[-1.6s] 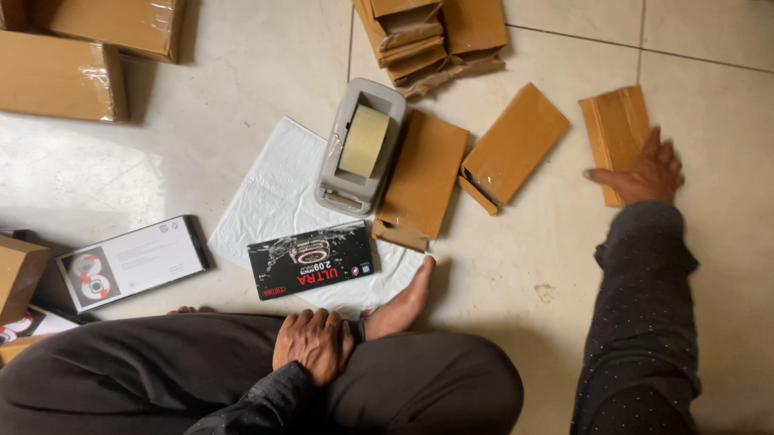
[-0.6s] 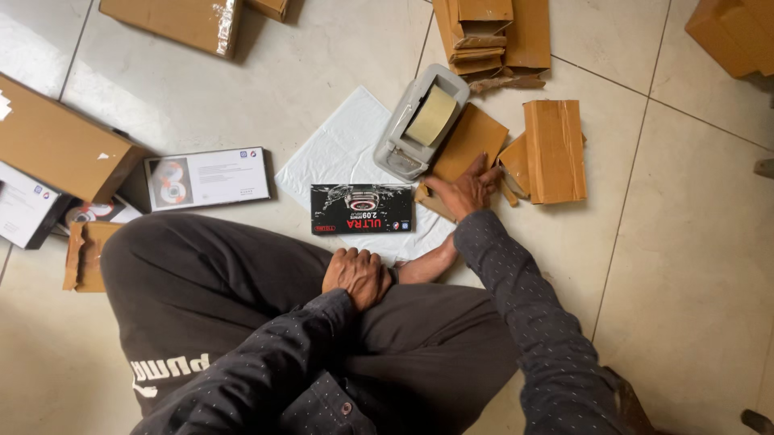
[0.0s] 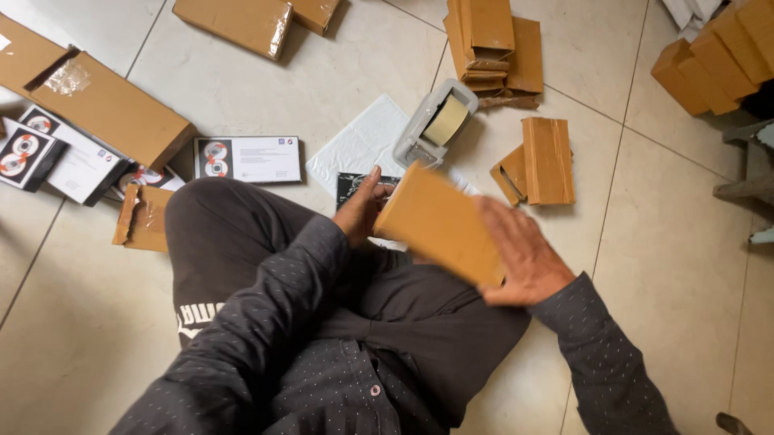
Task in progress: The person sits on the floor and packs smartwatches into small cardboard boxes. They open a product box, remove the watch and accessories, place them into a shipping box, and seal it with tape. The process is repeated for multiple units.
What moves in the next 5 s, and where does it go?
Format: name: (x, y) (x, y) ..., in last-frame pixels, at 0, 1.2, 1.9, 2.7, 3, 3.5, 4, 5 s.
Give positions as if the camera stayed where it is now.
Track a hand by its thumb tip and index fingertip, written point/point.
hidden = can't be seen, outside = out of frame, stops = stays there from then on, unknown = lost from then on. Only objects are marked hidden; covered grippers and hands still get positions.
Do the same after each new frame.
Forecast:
small brown cardboard shipping box: (445, 225) (364, 267) (335, 245) (382, 253) (379, 279) (379, 280) (366, 266) (362, 273)
black ULTRA smartwatch box: (360, 191) (360, 191) (375, 183) (526, 197) (473, 240) (435, 235) (372, 234) hidden
left hand: (372, 170)/(404, 196) (331, 217)/(339, 210) (301, 221)/(292, 209) (362, 210)/(365, 209) (372, 211)/(371, 220) (369, 210)/(370, 219) (356, 225)/(350, 199) (363, 209)/(371, 206)
right hand: (487, 287)/(485, 199) (420, 234)/(408, 221) (360, 204)/(378, 157) (510, 212)/(526, 187) (469, 250)/(487, 228) (436, 235)/(507, 196) (380, 240)/(391, 219) (392, 236)/(393, 224)

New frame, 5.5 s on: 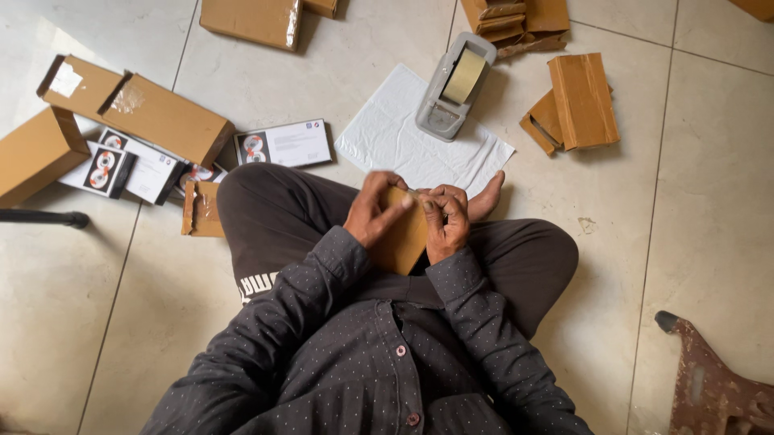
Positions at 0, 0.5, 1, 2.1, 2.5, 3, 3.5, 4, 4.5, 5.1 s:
small brown cardboard shipping box: (403, 232) (401, 230) (400, 208) (403, 199) (403, 200) (396, 212) (380, 197) (410, 204) (430, 229) (437, 228)
left hand: (406, 201)/(398, 190) (414, 203)/(410, 189) (419, 166)/(412, 159) (415, 158)/(419, 142) (414, 157)/(420, 143) (406, 165)/(394, 149) (378, 168)/(366, 153) (412, 217)/(390, 184) (421, 251)/(412, 208) (423, 254)/(437, 213)
right hand: (425, 205)/(421, 203) (426, 197)/(426, 194) (454, 120)/(457, 132) (428, 136)/(427, 143) (427, 138)/(427, 143) (421, 148)/(420, 152) (433, 176)/(431, 180) (441, 210)/(453, 167) (437, 231)/(459, 200) (440, 242)/(468, 208)

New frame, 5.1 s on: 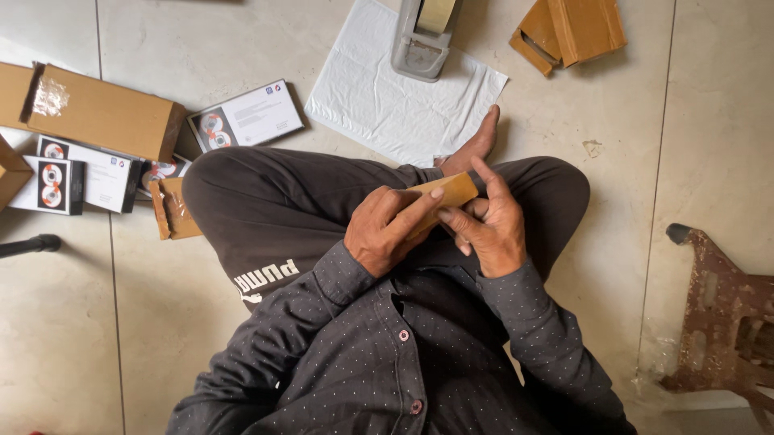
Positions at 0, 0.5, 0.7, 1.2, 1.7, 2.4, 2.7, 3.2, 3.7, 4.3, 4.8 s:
small brown cardboard shipping box: (440, 196) (432, 204) (427, 204) (393, 188) (402, 158) (405, 149) (405, 146) (395, 146) (406, 129) (403, 123) (400, 121)
left hand: (428, 227)/(438, 189) (419, 233)/(415, 191) (420, 235)/(414, 170) (404, 172)/(374, 162) (360, 143)/(350, 137) (359, 121)/(355, 141) (340, 111)/(351, 133) (365, 110)/(342, 98) (388, 116)/(355, 89) (391, 96)/(371, 103) (388, 98)/(369, 108)
right hand: (444, 211)/(474, 162) (424, 226)/(472, 155) (422, 222)/(471, 152) (392, 204)/(438, 147) (441, 151)/(481, 138) (454, 135)/(457, 137) (458, 133)/(460, 135) (435, 130)/(457, 141) (418, 106)/(466, 100) (405, 103)/(437, 99) (417, 108)/(434, 104)

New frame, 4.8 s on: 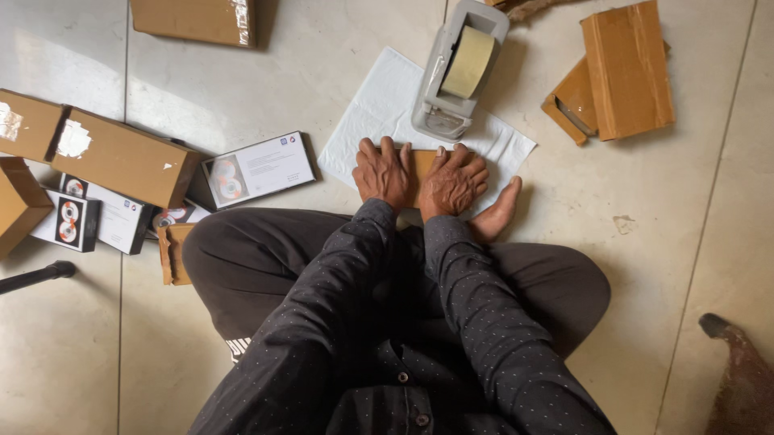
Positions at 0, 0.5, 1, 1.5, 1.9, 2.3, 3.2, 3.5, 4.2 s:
small brown cardboard shipping box: (421, 176) (425, 188) (423, 187) (419, 186) (420, 183) (421, 186) (425, 182) (424, 182) (424, 196)
left hand: (409, 156)/(390, 162) (371, 183)/(368, 178) (420, 174)/(388, 153) (419, 170)/(391, 159) (412, 164)/(391, 157) (414, 167)/(395, 147) (428, 169)/(415, 152) (429, 172)/(421, 153) (423, 191)/(411, 152)
right hand: (439, 164)/(458, 160) (508, 197)/(488, 194) (422, 178)/(471, 170) (434, 175)/(456, 168) (438, 166)/(455, 163) (435, 161)/(463, 161) (439, 163)/(453, 157) (436, 164)/(451, 158) (424, 189)/(455, 162)

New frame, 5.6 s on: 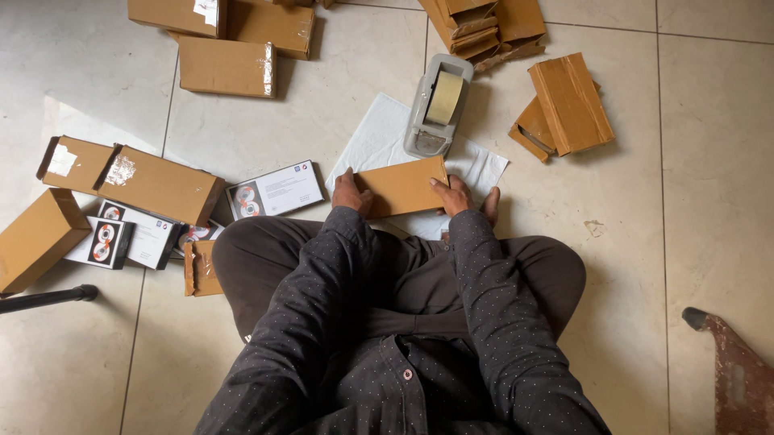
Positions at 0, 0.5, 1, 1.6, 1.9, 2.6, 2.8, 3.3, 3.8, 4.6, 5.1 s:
small brown cardboard shipping box: (402, 186) (402, 193) (404, 208) (407, 202) (404, 206) (397, 194) (391, 203) (382, 195) (287, 35) (271, 13) (271, 13)
white smartwatch box base with tray: (275, 192) (275, 192) (275, 192) (275, 192) (275, 192) (275, 192) (275, 192) (275, 192) (275, 192) (315, 162) (421, 172)
left hand: (367, 193)/(346, 168) (364, 160)/(358, 171) (386, 192)/(357, 175) (353, 170)/(357, 159) (354, 169)/(354, 157) (358, 174)/(356, 171) (373, 177)/(367, 171) (390, 194)/(381, 186) (243, 43)/(229, 56) (340, 179)/(317, 124) (393, 174)/(380, 164)
right hand: (433, 179)/(434, 181) (443, 179)/(451, 175) (451, 171)/(470, 168) (466, 164)/(467, 168) (441, 174)/(455, 172) (429, 177)/(486, 159) (397, 238)/(417, 166) (395, 220)/(432, 158) (417, 198)/(417, 195) (401, 197)/(409, 188) (426, 176)/(419, 170)

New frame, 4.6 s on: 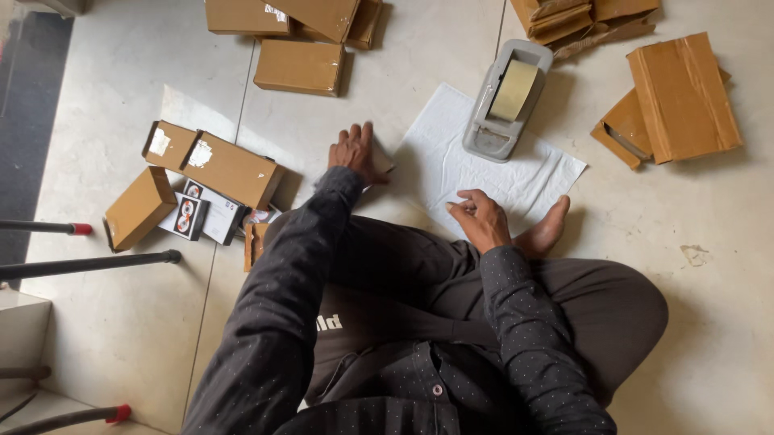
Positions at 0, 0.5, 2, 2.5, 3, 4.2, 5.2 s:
white smartwatch box base with tray: (359, 164) (466, 184) (471, 210) (454, 204) (434, 169) (364, 210) (390, 193)
black smartwatch box lid: hidden hidden (447, 196) (415, 195) (392, 185) (350, 159) (350, 159)
smartwatch body: hidden hidden (448, 244) (452, 241) hidden (445, 197) (469, 187)
orange watch strap: hidden hidden (444, 187) (431, 194) hidden (424, 186) (424, 186)
white charging cable: hidden hidden (459, 186) (454, 185) hidden (425, 198) hidden
left hand: (387, 179)/(367, 122) (437, 181)/(426, 167) (443, 204)/(427, 206) (418, 184)/(419, 173) (397, 170)/(385, 159) (358, 199)/(363, 190) (385, 181)/(385, 179)
right hand: (448, 204)/(461, 192) (475, 183)/(470, 175) (479, 190)/(457, 178) (470, 188)/(465, 186) (458, 183)/(451, 158) (444, 200)/(448, 184) (524, 162)/(472, 169)

